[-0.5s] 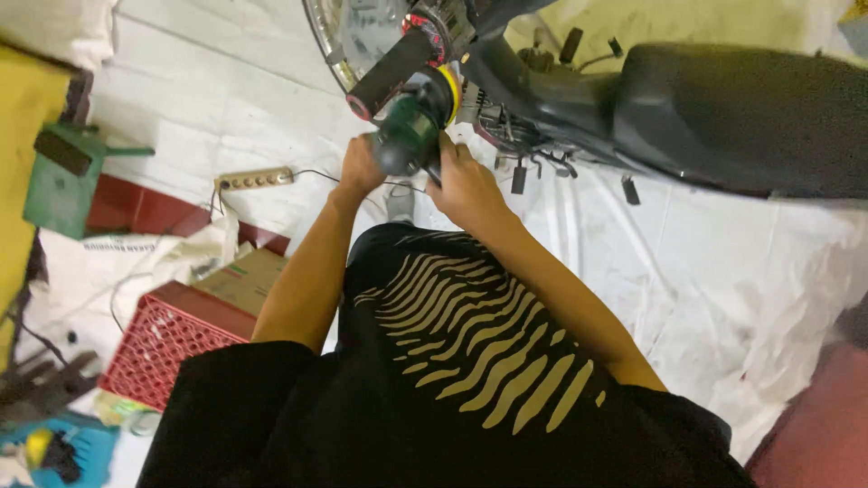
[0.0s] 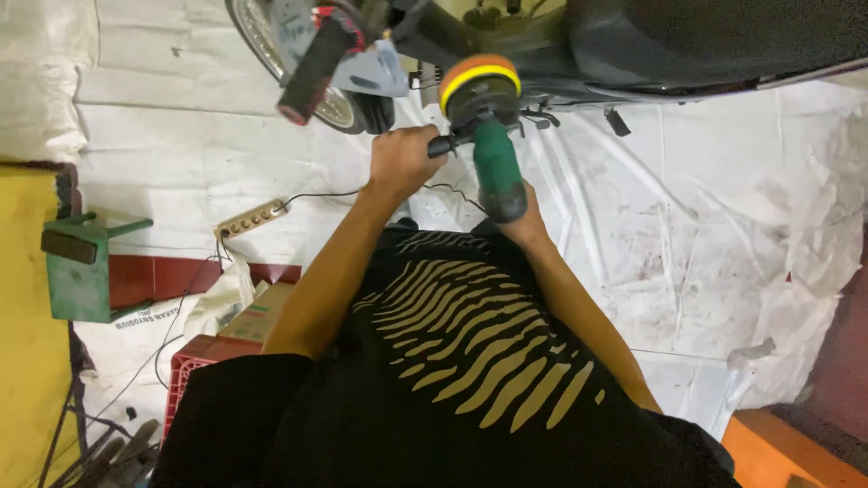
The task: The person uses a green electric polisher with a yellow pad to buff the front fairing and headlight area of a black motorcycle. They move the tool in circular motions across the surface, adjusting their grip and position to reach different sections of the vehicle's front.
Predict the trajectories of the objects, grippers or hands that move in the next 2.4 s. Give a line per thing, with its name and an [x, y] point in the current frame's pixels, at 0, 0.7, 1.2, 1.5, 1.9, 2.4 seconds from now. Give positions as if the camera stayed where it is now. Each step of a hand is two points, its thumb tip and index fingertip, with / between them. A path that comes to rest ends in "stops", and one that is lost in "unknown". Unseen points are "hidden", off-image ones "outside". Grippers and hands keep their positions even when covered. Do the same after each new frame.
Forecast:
green electric polisher with yellow pad: [491, 138] [689, 179] [698, 184] [695, 151] [707, 140] [703, 135]
left hand: [442, 153]/[429, 150] [648, 186]/[643, 176] [665, 188]/[668, 177] [657, 163]/[660, 149] [671, 151]/[672, 136] [671, 147]/[669, 136]
right hand: [467, 209]/[480, 176] [632, 222]/[651, 198] [648, 215]/[672, 200] [664, 194]/[682, 182] [690, 178]/[702, 166] [694, 174]/[700, 168]

